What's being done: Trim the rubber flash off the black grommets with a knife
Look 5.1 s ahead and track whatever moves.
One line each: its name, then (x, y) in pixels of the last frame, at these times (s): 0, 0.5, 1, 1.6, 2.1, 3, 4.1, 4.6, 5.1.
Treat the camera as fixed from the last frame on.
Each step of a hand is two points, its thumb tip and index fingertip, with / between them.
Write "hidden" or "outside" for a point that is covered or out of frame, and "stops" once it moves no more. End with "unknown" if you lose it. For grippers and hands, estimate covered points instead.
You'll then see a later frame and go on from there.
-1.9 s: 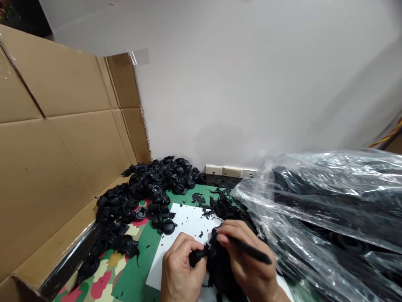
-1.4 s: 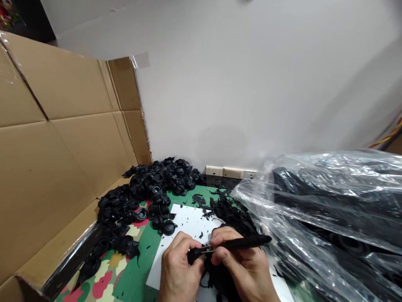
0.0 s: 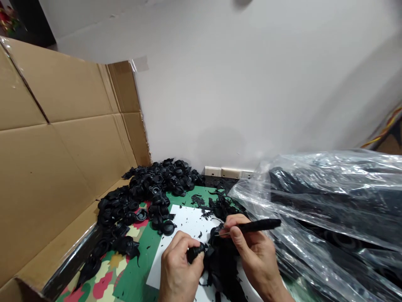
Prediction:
black-handled trimming knife: (249, 227) (226, 238) (223, 237) (247, 228) (237, 243) (247, 230) (248, 224) (223, 254) (208, 268)
black rubber grommet: (195, 253) (193, 250) (203, 249) (197, 249) (198, 251) (200, 259) (201, 258) (203, 264) (205, 265)
left hand: (194, 252)/(200, 251) (193, 248)/(199, 246) (204, 260)/(205, 243) (197, 246)/(198, 248) (201, 247)/(200, 253) (201, 255)/(199, 259) (203, 260)/(201, 255) (204, 262)/(205, 266) (204, 262)/(212, 278)
right hand: (231, 225)/(227, 227) (210, 240)/(210, 247) (208, 235)/(212, 249) (225, 231)/(220, 227) (217, 246)/(213, 242) (228, 227)/(226, 229) (234, 225)/(226, 234) (221, 257)/(211, 264) (231, 274)/(218, 279)

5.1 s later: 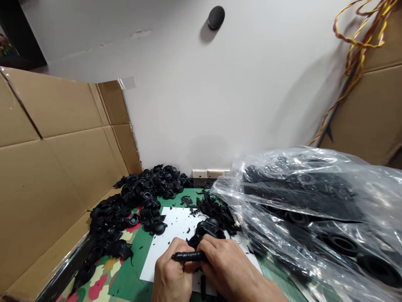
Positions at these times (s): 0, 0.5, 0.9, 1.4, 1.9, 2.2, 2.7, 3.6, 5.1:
black-handled trimming knife: (193, 257) (218, 233) (217, 233) (218, 231) (235, 234) (237, 240) (233, 249) (224, 251) (251, 243)
black rubber grommet: (190, 253) (191, 253) (192, 250) (195, 247) (216, 245) (217, 251) (211, 252) (209, 257) (207, 257)
left hand: (190, 252)/(197, 265) (193, 255)/(191, 247) (195, 253)/(193, 244) (198, 252)/(197, 243) (218, 251)/(214, 239) (220, 260)/(220, 246) (214, 254)/(218, 249) (209, 259)/(213, 257) (211, 259)/(214, 255)
right hand: (212, 259)/(202, 265) (212, 233)/(219, 244) (208, 232)/(217, 245) (211, 232)/(217, 243) (222, 241)/(221, 243) (222, 247)/(221, 251) (220, 249)/(221, 259) (225, 256)/(221, 257) (232, 244)/(230, 241)

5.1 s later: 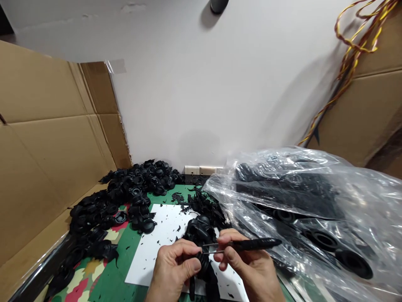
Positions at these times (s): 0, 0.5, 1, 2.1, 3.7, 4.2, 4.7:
black-handled trimming knife: (244, 245) (239, 252) (239, 251) (217, 252) (239, 240) (278, 239) (321, 237)
right hand: (225, 247)/(222, 242) (218, 254)/(216, 250) (216, 254)/(215, 251) (206, 256)/(202, 262) (224, 243)/(230, 259) unknown

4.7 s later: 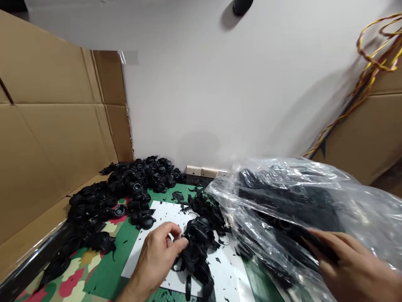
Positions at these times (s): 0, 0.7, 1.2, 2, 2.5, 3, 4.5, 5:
black-handled trimming knife: (323, 248) (240, 218) (229, 234) (210, 258) (227, 230) (219, 236) (192, 253) (205, 225)
black rubber grommet: hidden (193, 256) (185, 238) (186, 238) (184, 239) (184, 240) (184, 244) (193, 266)
left hand: (183, 239)/(182, 237) (195, 265)/(198, 259) (187, 229)/(176, 229) (189, 234)/(178, 236) (184, 232)/(173, 236) (186, 232)/(175, 237) (187, 245)/(182, 253) (191, 252)/(184, 257)
right hand: (301, 238)/(295, 227) (229, 212)/(218, 217) (209, 230)/(207, 230) (200, 239)/(193, 245) (208, 226)/(207, 232) (200, 234)/(201, 235) (200, 251)/(194, 252) (215, 221)/(209, 223)

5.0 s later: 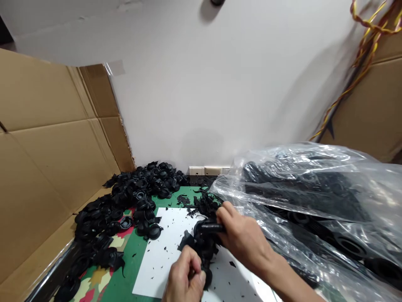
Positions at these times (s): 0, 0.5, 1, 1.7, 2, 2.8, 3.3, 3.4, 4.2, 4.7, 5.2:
black-handled trimming knife: (212, 228) (230, 230) (220, 241) (241, 228) (235, 236) (232, 243) (242, 231) (240, 227) (225, 228) (235, 228) (230, 235)
black rubber grommet: (205, 276) (195, 249) (192, 241) (194, 243) (192, 243) (195, 246) (195, 245) (193, 244) (192, 239) (192, 239) (195, 241)
left hand: (200, 261)/(194, 266) (191, 242)/(184, 248) (191, 238)/(181, 243) (193, 240)/(179, 247) (193, 240)/(178, 248) (194, 243)/(180, 251) (193, 241)/(178, 249) (190, 240)/(177, 248) (189, 236)/(175, 246) (191, 236)/(176, 247) (194, 237)/(179, 249)
right hand: (223, 223)/(217, 226) (219, 228)/(219, 234) (197, 246)/(201, 240) (225, 227)/(213, 220) (213, 237)/(208, 234) (208, 242)/(206, 246) (219, 230)/(218, 229) (220, 228)/(218, 230) (215, 229)/(207, 233) (216, 231)/(215, 225) (210, 237)/(211, 235)

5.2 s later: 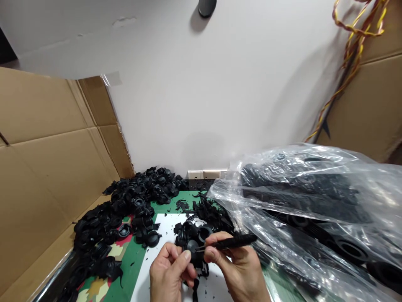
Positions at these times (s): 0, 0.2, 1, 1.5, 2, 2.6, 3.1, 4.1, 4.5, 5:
black-handled trimming knife: (227, 243) (227, 242) (241, 229) (208, 250) (208, 252) (212, 249) (203, 245) (227, 226) (211, 243) (209, 242)
black rubber grommet: (193, 250) (193, 250) (190, 253) (190, 249) (192, 256) (197, 260) (193, 258) (178, 229) (190, 244) (187, 251)
left hand: (191, 246)/(177, 260) (192, 247)/(177, 261) (187, 250)/(174, 263) (187, 248)/(181, 249) (190, 263)/(193, 236) (194, 270)/(205, 247) (194, 261)/(203, 261) (177, 206)/(174, 225) (186, 224)/(192, 244) (185, 241)/(184, 242)
right hand: (206, 247)/(209, 244) (207, 245)/(208, 244) (224, 231)/(222, 231) (198, 249)/(195, 250) (202, 255)/(204, 267) (201, 253)/(199, 258) (197, 249)/(202, 260) (210, 221)/(206, 216) (199, 239)/(194, 241) (190, 244)/(189, 248)

